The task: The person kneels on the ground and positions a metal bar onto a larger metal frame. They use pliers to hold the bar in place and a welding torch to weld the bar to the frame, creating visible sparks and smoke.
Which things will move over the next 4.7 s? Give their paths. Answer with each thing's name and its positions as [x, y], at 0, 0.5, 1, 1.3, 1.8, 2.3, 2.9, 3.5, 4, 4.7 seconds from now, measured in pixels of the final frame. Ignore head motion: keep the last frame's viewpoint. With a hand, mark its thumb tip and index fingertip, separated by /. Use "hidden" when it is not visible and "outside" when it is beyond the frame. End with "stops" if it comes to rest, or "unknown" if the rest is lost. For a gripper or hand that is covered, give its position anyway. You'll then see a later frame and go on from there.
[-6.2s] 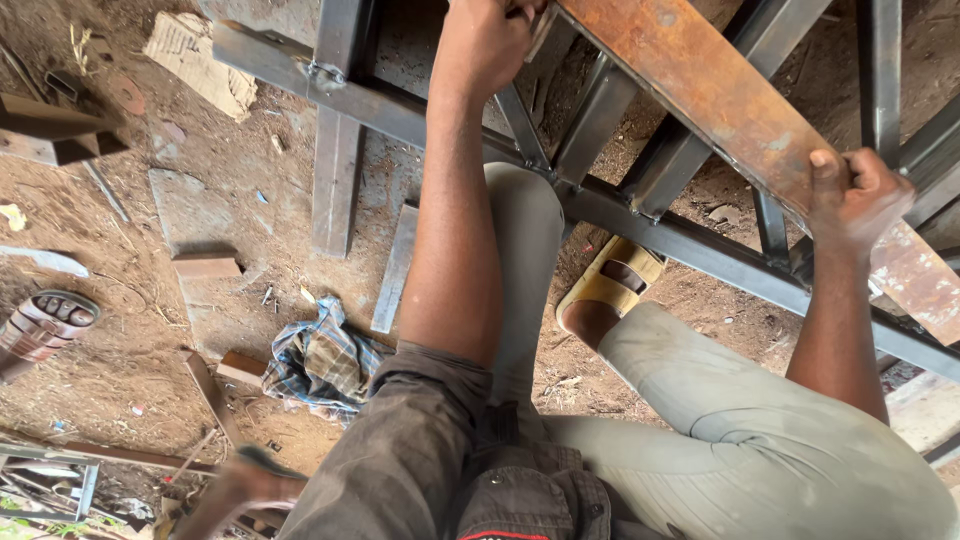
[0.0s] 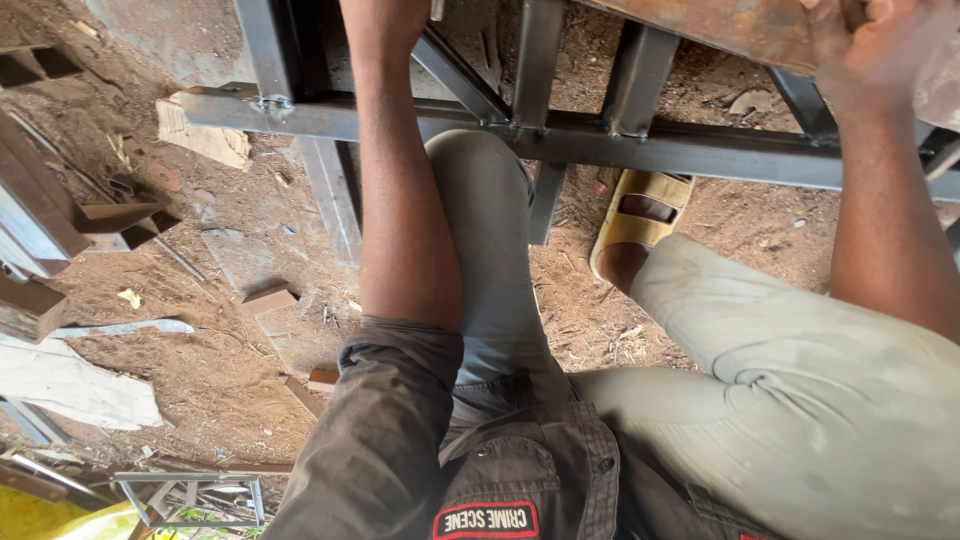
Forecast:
rusty flat metal bar: [773, 30] [747, 28] [743, 20] outside [722, 17] outside [701, 8] outside outside outside
right hand: [814, 12]/outside [768, 57]/[804, 31] [764, 44]/[805, 30] [764, 22]/[810, 11] [728, 22]/outside [716, 17]/outside [695, 20]/outside [667, 27]/outside outside outside

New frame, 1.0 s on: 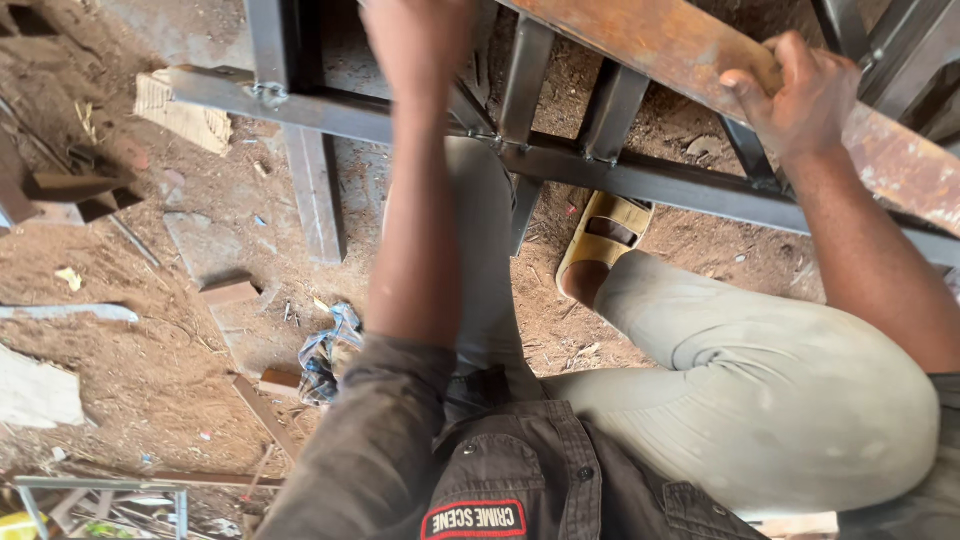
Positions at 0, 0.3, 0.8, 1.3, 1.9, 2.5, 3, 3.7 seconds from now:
rusty flat metal bar: [717, 67] [718, 48] [702, 62] [685, 40] [683, 54] [668, 21] outside outside
right hand: [735, 90]/[768, 82] [737, 70]/[773, 66] [707, 66]/[752, 51] [696, 62]/[739, 38] [678, 63]/[702, 23] [654, 66]/[678, 1] [666, 39]/outside outside

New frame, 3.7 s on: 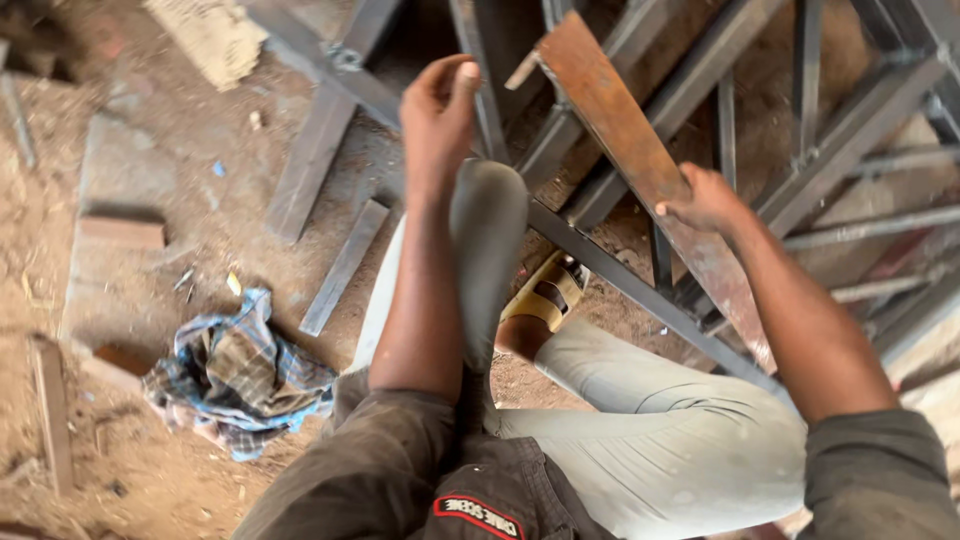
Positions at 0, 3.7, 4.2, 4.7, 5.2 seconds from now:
rusty flat metal bar: [660, 183] [688, 205] [695, 196] [688, 198] [707, 218]
right hand: [660, 207]/[674, 178] [665, 195]/[684, 179] [672, 190]/[684, 177] [663, 202]/[681, 162] [665, 204]/[680, 163]

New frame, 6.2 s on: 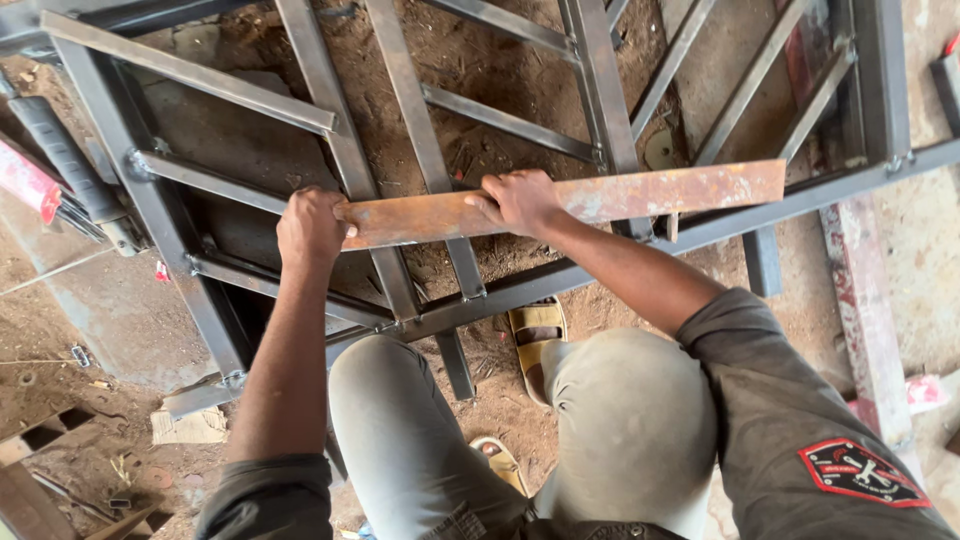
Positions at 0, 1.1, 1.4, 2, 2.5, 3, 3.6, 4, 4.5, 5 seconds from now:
rusty flat metal bar: [547, 202] [526, 243] [542, 234] [503, 226] [502, 214] [512, 208] [500, 215] [518, 210] [538, 213] [522, 204]
left hand: [344, 222]/[345, 199] [417, 197]/[423, 198] [405, 190]/[412, 189] [389, 299]/[366, 280] [176, 504]/[179, 494] [171, 519]/[172, 511] [208, 386]/[208, 376] [165, 481]/[158, 474] outside outside
right hand: [470, 200]/[498, 200] [507, 230]/[545, 235] [501, 202]/[520, 203] [462, 201]/[488, 205] [465, 192]/[500, 199] [474, 185]/[510, 198] [460, 195]/[502, 204] [478, 188]/[499, 189] [509, 188]/[539, 192] [500, 183]/[532, 193]

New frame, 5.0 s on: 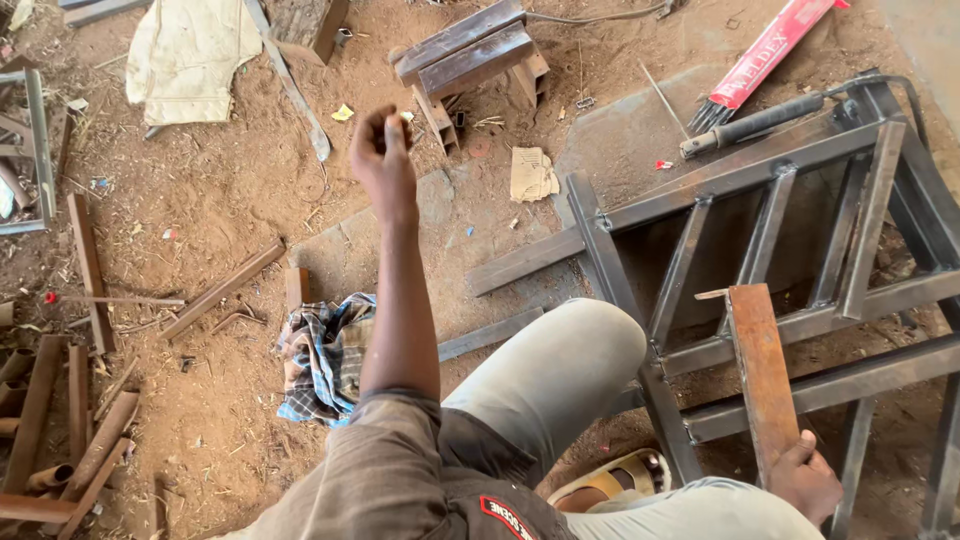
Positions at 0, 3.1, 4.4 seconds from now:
rusty flat metal bar: [778, 447] [740, 451] [763, 482]
left hand: [392, 121]/[394, 113] [576, 215]/[559, 198] [657, 372]/[646, 359]
right hand: [807, 430]/[790, 456] [765, 411]/[760, 436] [776, 401]/[769, 428]

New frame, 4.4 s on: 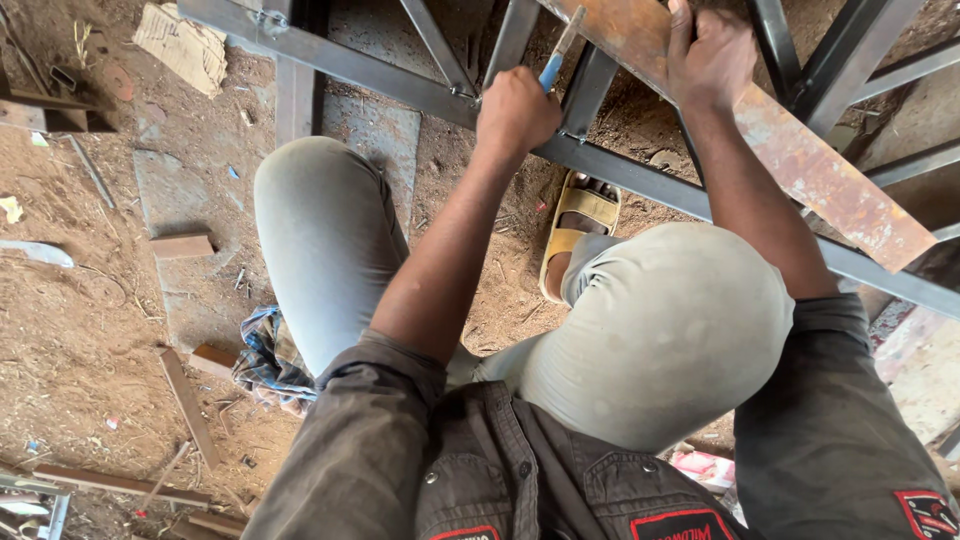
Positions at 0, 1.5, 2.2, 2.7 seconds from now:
rusty flat metal bar: [727, 102] [736, 105] [736, 96] [711, 80]
left hand: [542, 97]/[528, 95] [570, 73]/[532, 89] [566, 74]/[534, 91] [575, 71]/[540, 89]
right hand: [680, 6]/[697, 43] [651, 45]/[680, 18] [653, 70]/outside [653, 66]/[677, 4]

